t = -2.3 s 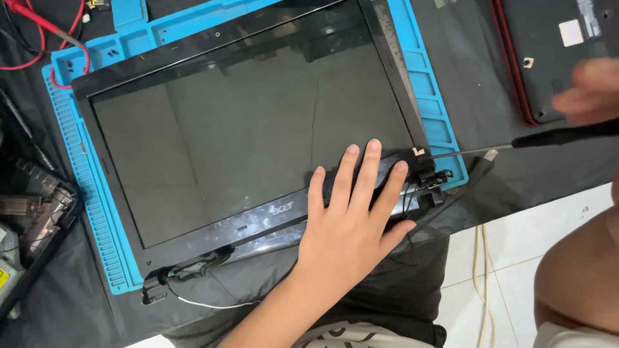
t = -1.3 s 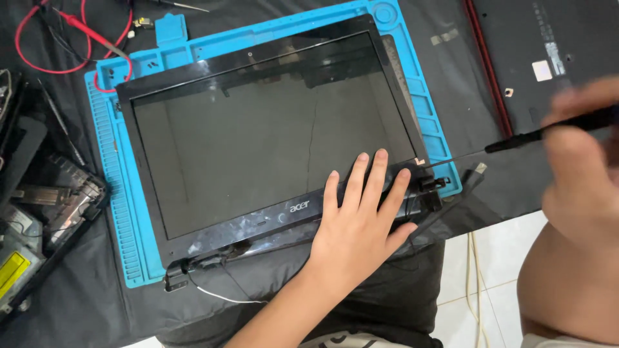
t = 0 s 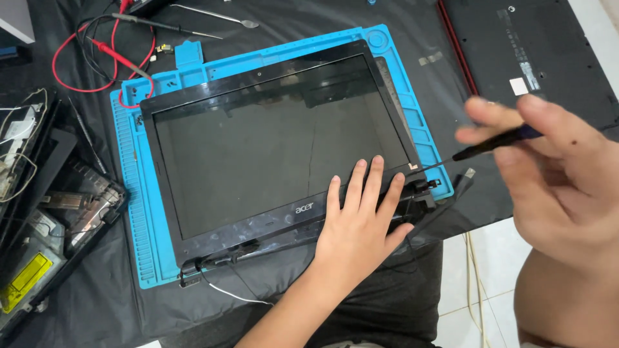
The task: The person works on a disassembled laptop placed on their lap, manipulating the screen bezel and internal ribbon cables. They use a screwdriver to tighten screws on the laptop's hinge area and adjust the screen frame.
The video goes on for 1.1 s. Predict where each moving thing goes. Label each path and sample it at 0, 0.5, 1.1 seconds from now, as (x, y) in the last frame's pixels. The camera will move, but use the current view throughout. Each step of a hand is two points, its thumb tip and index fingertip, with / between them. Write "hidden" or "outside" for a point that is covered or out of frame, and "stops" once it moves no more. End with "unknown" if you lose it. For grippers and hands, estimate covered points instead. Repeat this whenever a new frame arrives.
black screwdriver with blue cap: (479, 149) (483, 133) (511, 146)
right hand: (512, 143)/(544, 87) (494, 124)/(538, 86) (527, 151)/(601, 103)

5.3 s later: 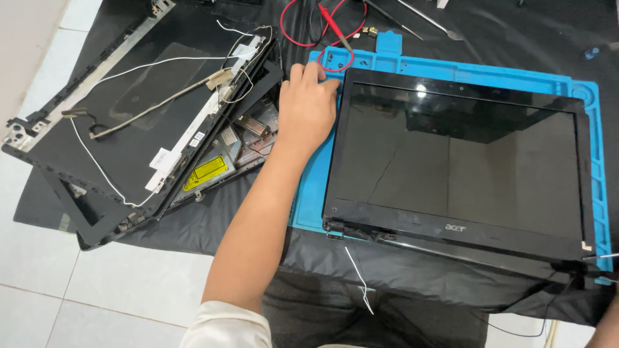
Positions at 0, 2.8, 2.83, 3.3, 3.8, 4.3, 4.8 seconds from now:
black screwdriver with blue cap: hidden outside outside (617, 278) (566, 333) (546, 334) (557, 337)
tiny black screw: hidden hidden hidden hidden (411, 272) (408, 273) (380, 241)
left hand: (332, 96)/(335, 89) (346, 94)/(335, 90) (348, 99)/(337, 96) (372, 219)/(367, 215) (403, 272)/(400, 265) (401, 276)/(407, 260) (399, 287)/(412, 265)

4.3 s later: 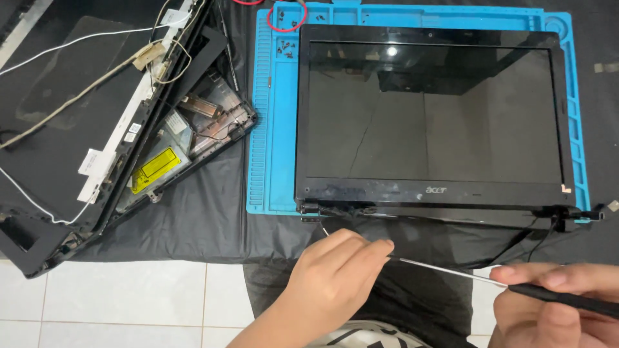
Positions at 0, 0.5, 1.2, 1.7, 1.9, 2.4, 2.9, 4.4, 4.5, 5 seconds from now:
black screwdriver with blue cap: (527, 289) (535, 287) (406, 155) (351, 150) (330, 151) (300, 154) (301, 179) (278, 178) (283, 170) (273, 180)
tiny black screw: (391, 257) (357, 228) (308, 187) (279, 187) (273, 189) (257, 194) hidden hidden hidden hidden
left hand: (383, 260)/(388, 245) (382, 274)/(393, 251) (291, 207)/(292, 187) (293, 212)/(293, 186) (292, 212)/(293, 186) (295, 216)/(292, 187) (302, 218)/(292, 184) (304, 212)/(283, 168) (305, 212)/(283, 168) (301, 211)/(287, 176)
right hand: (567, 292)/(562, 282) (550, 300)/(566, 267) (400, 161)/(490, 130) (350, 163)/(404, 101) (342, 160)/(376, 91) (308, 149)/(343, 108) (279, 174)/(280, 130) (286, 175)/(271, 145) (288, 173)/(271, 145) (271, 170)/(256, 140)

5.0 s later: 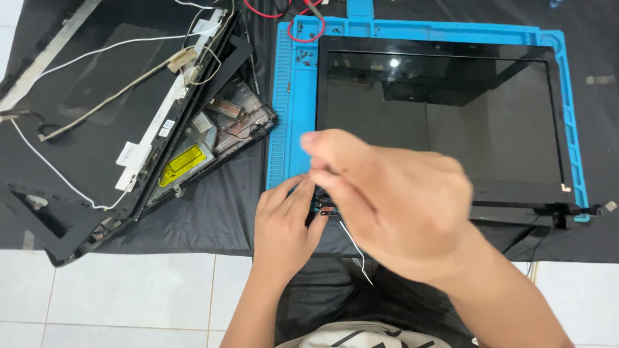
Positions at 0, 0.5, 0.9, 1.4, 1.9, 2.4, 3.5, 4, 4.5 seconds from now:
black screwdriver with blue cap: (324, 171) (313, 170) (486, 228) (594, 77) (597, 88) (602, 95) (609, 73) (581, 77) (594, 55)
black Acer laptop screen assembly: (441, 119) (441, 119) (441, 119) (443, 127) (454, 122) (446, 119) (453, 115) (436, 111) (450, 121)
left hand: (323, 211)/(312, 176) (326, 212)/(312, 183) (322, 209)/(314, 172) (324, 213)/(318, 176) (319, 211)/(323, 173) (385, 93)/(369, 36) (305, 87)/(315, 72) (312, 98)/(310, 83) (323, 105)/(324, 76)
right hand: (319, 163)/(314, 134) (308, 178)/(300, 137) (421, 194)/(464, 137) (558, 77)/(540, 50) (544, 75)/(550, 54) (545, 77)/(561, 51) (583, 84)/(592, 66) (585, 86)/(581, 68) (549, 84)/(579, 68)

